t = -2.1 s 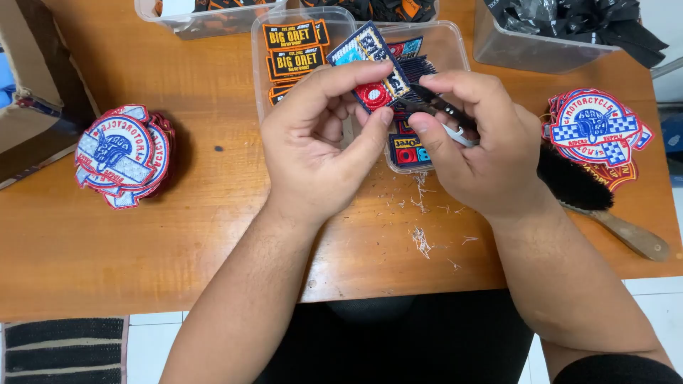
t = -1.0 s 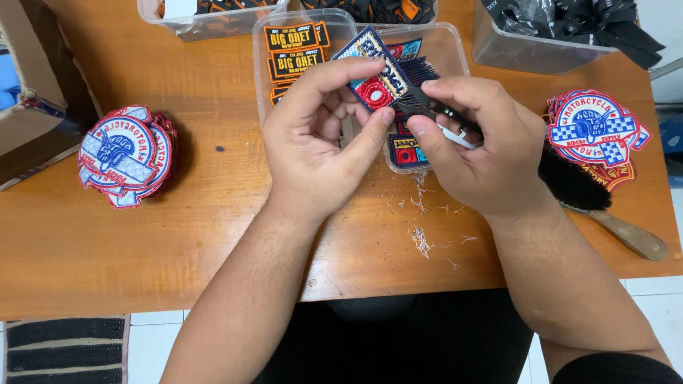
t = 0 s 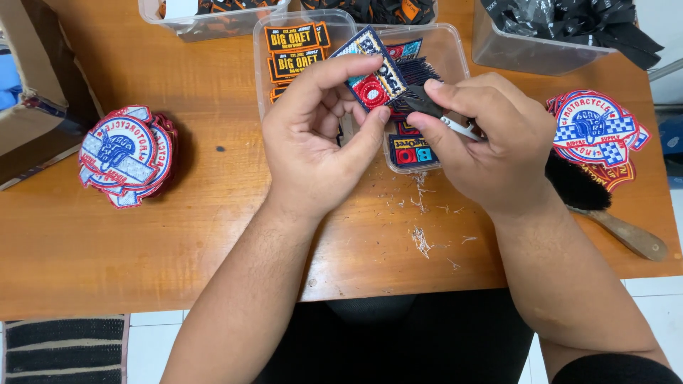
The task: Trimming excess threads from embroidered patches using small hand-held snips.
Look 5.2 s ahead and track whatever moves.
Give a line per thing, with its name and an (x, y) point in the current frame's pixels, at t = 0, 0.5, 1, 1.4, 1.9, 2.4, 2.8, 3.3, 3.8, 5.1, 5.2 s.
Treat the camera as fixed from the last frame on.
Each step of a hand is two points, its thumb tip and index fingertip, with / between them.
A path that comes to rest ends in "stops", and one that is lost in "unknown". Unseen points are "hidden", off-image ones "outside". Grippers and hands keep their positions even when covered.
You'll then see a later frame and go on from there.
black thread snips: (438, 112) (436, 115) (433, 115) (428, 119) (432, 113) (432, 115) (433, 116) (433, 117) (434, 121) stops
right hand: (410, 116)/(436, 91) (406, 118)/(431, 97) (409, 119)/(431, 101) (404, 124)/(425, 109) (408, 117)/(433, 98) (406, 119)/(432, 101) (407, 121)/(433, 104) (408, 120)/(432, 107) (414, 119)/(435, 112) (406, 132)/(430, 115) (407, 128)/(433, 114)

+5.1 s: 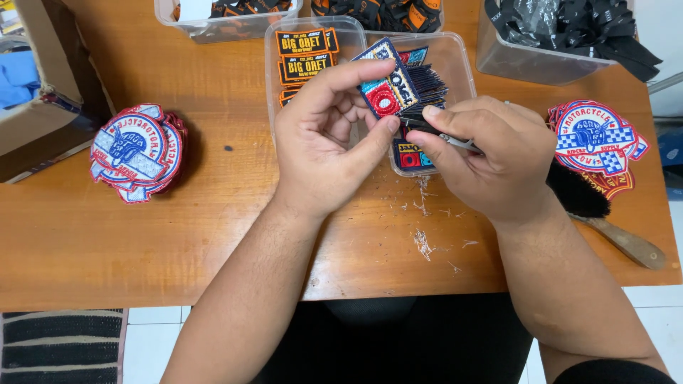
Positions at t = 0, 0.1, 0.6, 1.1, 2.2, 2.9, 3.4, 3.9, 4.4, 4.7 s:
black thread snips: (435, 129) (436, 126) (437, 127) (444, 124) (466, 125) (473, 114) (493, 115) (489, 125) (483, 109) (446, 106)
navy patch with red and teal squares: (383, 80) (383, 80) (387, 84) (385, 81) (393, 103) (395, 103) (420, 118) (419, 111) (313, 97) (311, 110)
left hand: (395, 116)/(386, 67) (395, 116)/(386, 67) (402, 120)/(393, 74) (399, 116)/(387, 70) (393, 119)/(386, 61) (389, 104)/(389, 111) (394, 126)/(403, 146) (373, 121)/(391, 107) (301, 81)/(315, 80) (315, 105)/(320, 111)
right hand: (409, 134)/(433, 118) (410, 130)/(436, 116) (412, 129)/(437, 116) (418, 124)/(445, 111) (433, 131)/(467, 105) (463, 140)/(466, 84) (458, 108)/(458, 112) (454, 111)/(459, 116) (452, 93)/(457, 96) (426, 120)/(446, 101)

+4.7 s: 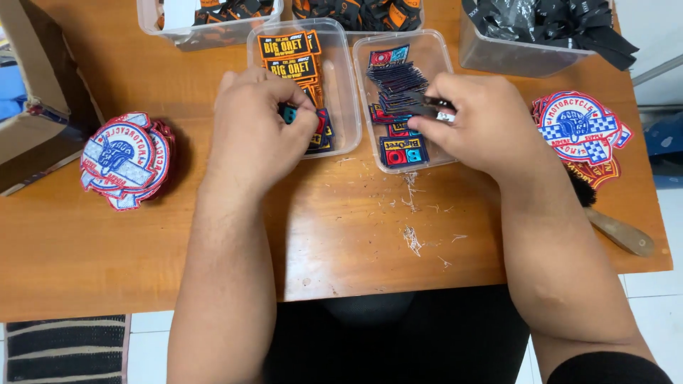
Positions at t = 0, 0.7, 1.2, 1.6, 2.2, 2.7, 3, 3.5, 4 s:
black thread snips: (432, 108) (421, 128) (429, 124) (464, 105) (451, 122) (428, 133) (416, 149) (417, 153) (415, 140)
navy patch with red and teal squares: (403, 151) (406, 154) (412, 146) (398, 110) (340, 103) (336, 107) (331, 121) (333, 94) (347, 87)
left hand: (303, 111)/(308, 116) (320, 107)/(313, 83) (314, 80)/(309, 63) (387, 120)/(381, 83) (357, 106)/(350, 108) (368, 118)/(370, 113) (363, 148)/(370, 135) (352, 120)/(355, 111) (365, 113)/(377, 77)
right hand: (413, 122)/(433, 103) (405, 166)/(435, 140) (408, 142)/(446, 133) (419, 111)/(460, 123) (455, 103)/(438, 109) (423, 141)/(401, 131) (416, 157)/(396, 152) (409, 162)/(395, 151) (405, 146)/(404, 134)

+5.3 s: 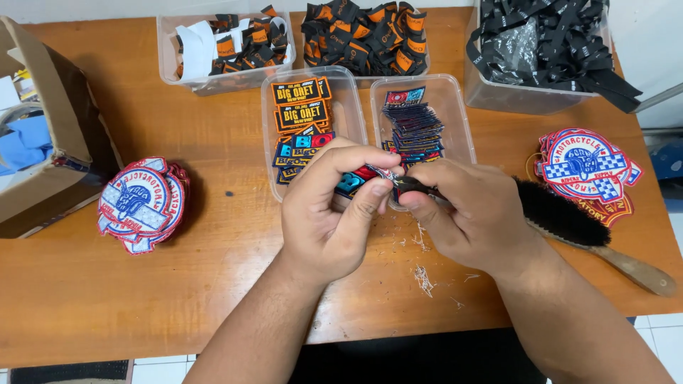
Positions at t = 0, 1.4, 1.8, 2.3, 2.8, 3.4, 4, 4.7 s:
navy patch with red and teal squares: (366, 180) (368, 181) (372, 183) (374, 187) (373, 186) (376, 189) stops
left hand: (381, 178)/(391, 161) (381, 182)/(388, 170) (388, 188)/(385, 171) (391, 193)/(387, 179) (386, 192)/(385, 175) (389, 193)/(391, 185) stops
right hand: (410, 198)/(409, 182) (416, 196)/(410, 184) (410, 199)/(411, 182) (411, 200)/(411, 191) (419, 199)/(405, 194) (417, 204)/(409, 195) (412, 199)/(407, 201) (419, 204)/(413, 199)

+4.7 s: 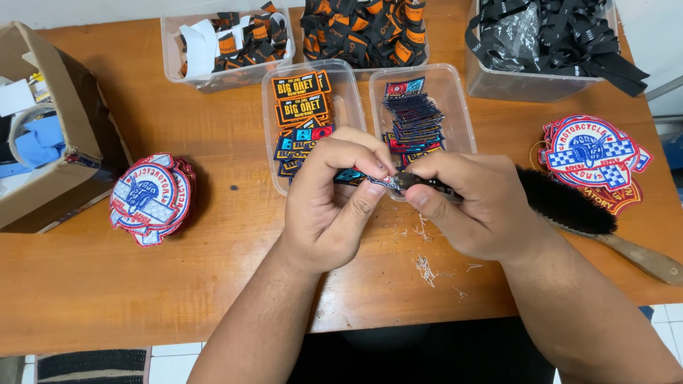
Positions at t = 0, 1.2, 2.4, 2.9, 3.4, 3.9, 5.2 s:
black thread snips: (425, 185) (431, 187) (470, 138) (455, 171) (444, 158) (429, 166) (426, 168)
navy patch with red and teal squares: (367, 179) (370, 183) (380, 175) (380, 174) (361, 156) (368, 166) (370, 171)
left hand: (376, 182)/(378, 174) (377, 185)/(380, 180) (384, 178)/(391, 164) (395, 171)/(388, 160) (370, 153)/(350, 141) (379, 165)/(359, 151) (383, 169)/(365, 154)
right hand: (414, 192)/(410, 188) (416, 191)/(414, 189) (438, 137)/(425, 146) (409, 168)/(419, 169) (431, 158)/(431, 128) (409, 171)/(420, 146) (406, 168)/(417, 154)

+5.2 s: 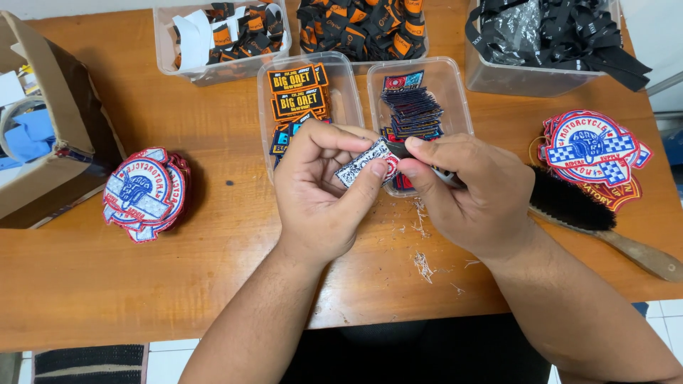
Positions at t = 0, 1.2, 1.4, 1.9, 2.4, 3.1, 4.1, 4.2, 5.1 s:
black thread snips: (425, 162) (430, 163) (430, 162) (428, 163) (426, 163) (443, 157) (424, 157) stops
navy patch with red and teal squares: (368, 165) (366, 165) (367, 167) (364, 172) (365, 174) (363, 167) (348, 153) (347, 152) (357, 124)
left hand: (381, 163)/(363, 148) (379, 162)/(364, 146) (382, 165)/(367, 147) (384, 166)/(371, 152) (385, 169)/(357, 145) (378, 163)/(357, 142) (377, 153)/(347, 135) (381, 156)/(343, 133) (378, 150)/(369, 134)
right hand: (405, 163)/(416, 148) (411, 165)/(424, 147) (412, 167)/(425, 146) (416, 166)/(423, 151) (412, 169)/(423, 148) (423, 155)/(434, 141) (400, 171)/(416, 136) (402, 173)/(413, 137) (407, 162)/(414, 139)

